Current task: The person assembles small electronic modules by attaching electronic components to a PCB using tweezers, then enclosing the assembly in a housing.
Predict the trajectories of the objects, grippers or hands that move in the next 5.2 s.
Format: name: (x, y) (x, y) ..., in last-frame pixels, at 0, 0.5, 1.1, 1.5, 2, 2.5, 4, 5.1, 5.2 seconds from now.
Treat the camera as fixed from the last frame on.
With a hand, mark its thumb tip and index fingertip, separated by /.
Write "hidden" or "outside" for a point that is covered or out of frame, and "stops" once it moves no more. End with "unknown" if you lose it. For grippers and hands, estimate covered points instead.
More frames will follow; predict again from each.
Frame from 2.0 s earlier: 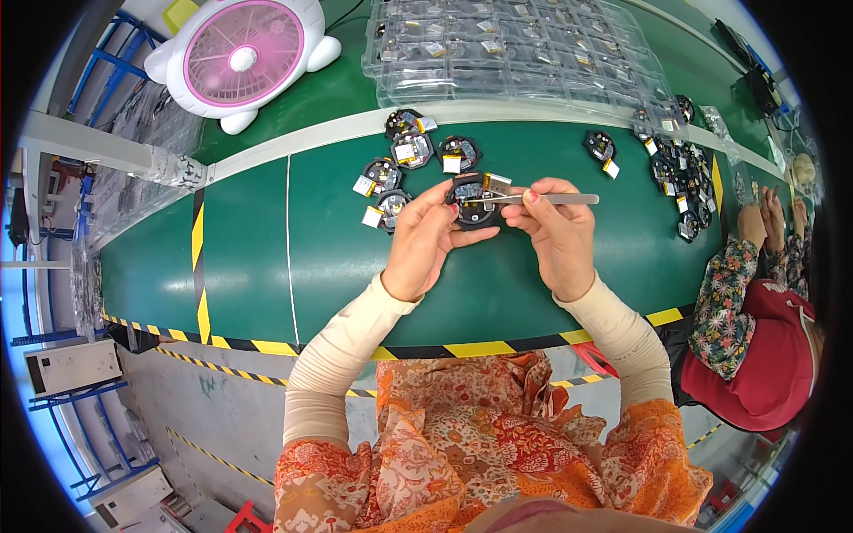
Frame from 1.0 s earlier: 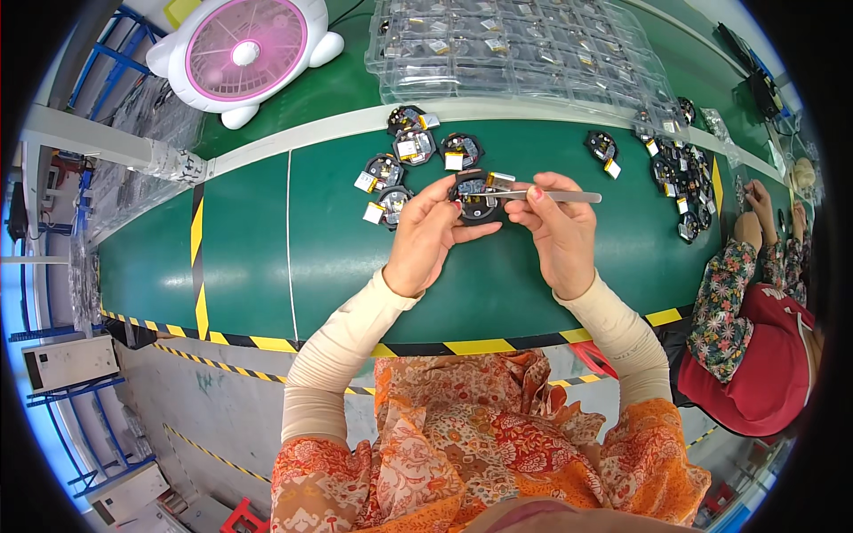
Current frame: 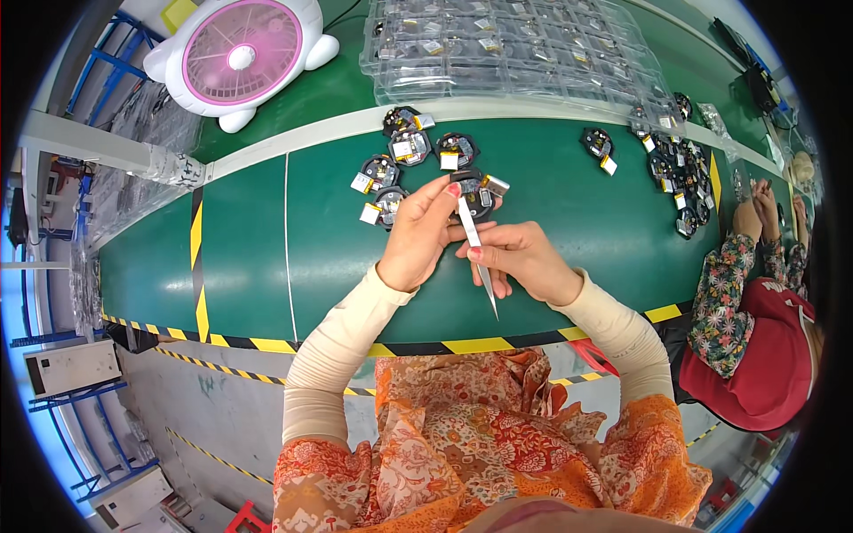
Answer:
metal tweezers: (477, 253) (528, 186) (526, 202) (521, 219) (532, 219) (529, 223) (533, 210) (570, 178) (589, 173)
black round module with battery: (471, 195) (461, 197) (483, 211) (479, 213) (478, 216) (475, 217) (493, 243) (593, 139) (622, 140)
black round module with battery: (596, 143) (596, 143) (596, 143) (596, 143) (596, 143) (596, 143) (596, 143) (596, 143) (621, 152)
left hand: (455, 187)/(481, 181) (462, 202)/(472, 168) (473, 210)/(463, 193) (469, 207)/(463, 200) (470, 214)/(464, 209) (470, 217)/(461, 213) (480, 236)/(480, 201) (451, 207)/(457, 182) (452, 201)/(456, 170)
right hand: (473, 251)/(461, 259) (516, 197)/(506, 189) (502, 210)/(491, 197) (495, 219)/(519, 235) (497, 221)/(505, 232) (497, 223)/(487, 203) (508, 216)/(500, 222) (555, 166)/(563, 153) (573, 156)/(583, 145)

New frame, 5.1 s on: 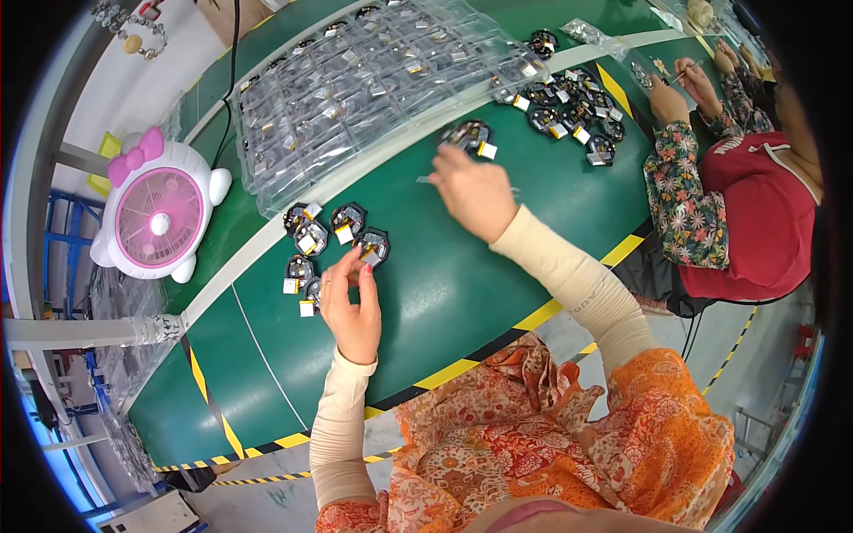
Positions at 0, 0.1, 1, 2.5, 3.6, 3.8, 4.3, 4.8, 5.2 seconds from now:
metal tweezers: (460, 184) (473, 170) (415, 211) (423, 247) (430, 242) (429, 245) (429, 241) hidden hidden
black round module with battery: (456, 139) (482, 122) (476, 118) stops
black round module with battery: (372, 247) (371, 247) (392, 245) (379, 259) (383, 268) (380, 269) (386, 274) (381, 258) (378, 249)
black round module with battery: (476, 135) (500, 128) hidden hidden hidden hidden hidden hidden hidden
left hand: (363, 272)/(356, 250) (362, 266)/(350, 241) (378, 256)/(348, 222) (372, 262)/(361, 262) (375, 271)/(365, 275) (372, 270)/(360, 272) (379, 268)/(360, 250) (370, 257)/(364, 243) (374, 262)/(368, 232)
right hand: (440, 182)/(442, 166) (450, 164)/(454, 148) (394, 227)/(385, 219) (395, 256)/(382, 239) (398, 260)/(383, 248) (397, 262)/(383, 251) (400, 264)/(384, 250) (395, 266)/(378, 248) (399, 273)/(382, 263)

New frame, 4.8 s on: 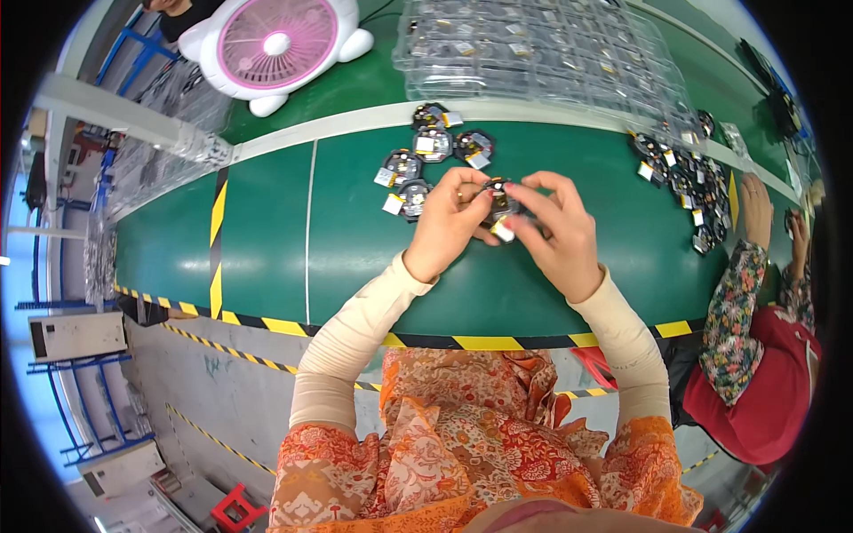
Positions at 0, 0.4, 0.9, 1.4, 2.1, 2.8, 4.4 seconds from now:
black round module with battery: (498, 203) (499, 193) (490, 196) (481, 190) (481, 190) (486, 194) (491, 195)
left hand: (490, 195)/(488, 179) (495, 202)/(500, 172) (477, 190)/(490, 172) (472, 189)/(488, 172) (472, 189)/(486, 173) (478, 194)/(495, 175) (480, 196)/(488, 173)
right hand: (515, 218)/(513, 192) (508, 226)/(504, 207) (537, 199)/(530, 181) (547, 194)/(527, 190) (534, 201)/(521, 189) (539, 198)/(524, 189) (543, 189)/(529, 180)

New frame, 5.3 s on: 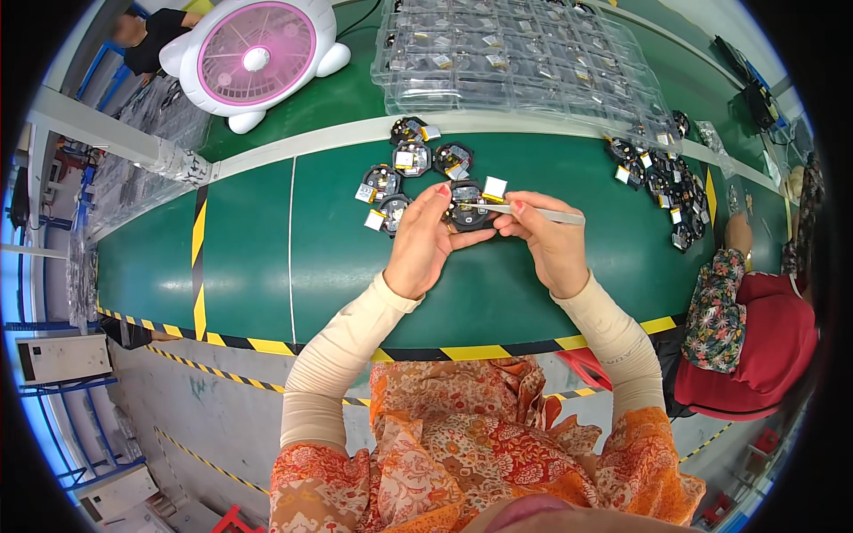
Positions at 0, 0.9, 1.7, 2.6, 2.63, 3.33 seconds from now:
metal tweezers: (522, 211) (524, 207) (494, 251) (479, 252) (479, 251) (553, 182)
black round module with battery: (469, 207) (471, 208) (464, 202) (470, 204) (470, 204) (597, 158)
left hand: (444, 188)/(466, 188) (446, 189)/(467, 190) (447, 188)/(470, 188) (443, 187)/(473, 196) (443, 187)/(473, 196) (465, 183)/(453, 156)
right hand: (521, 204)/(509, 194) (525, 201)/(512, 189) (493, 240)/(477, 241) (474, 246)/(464, 253) (474, 246)/(464, 251) (552, 181)/(561, 168)

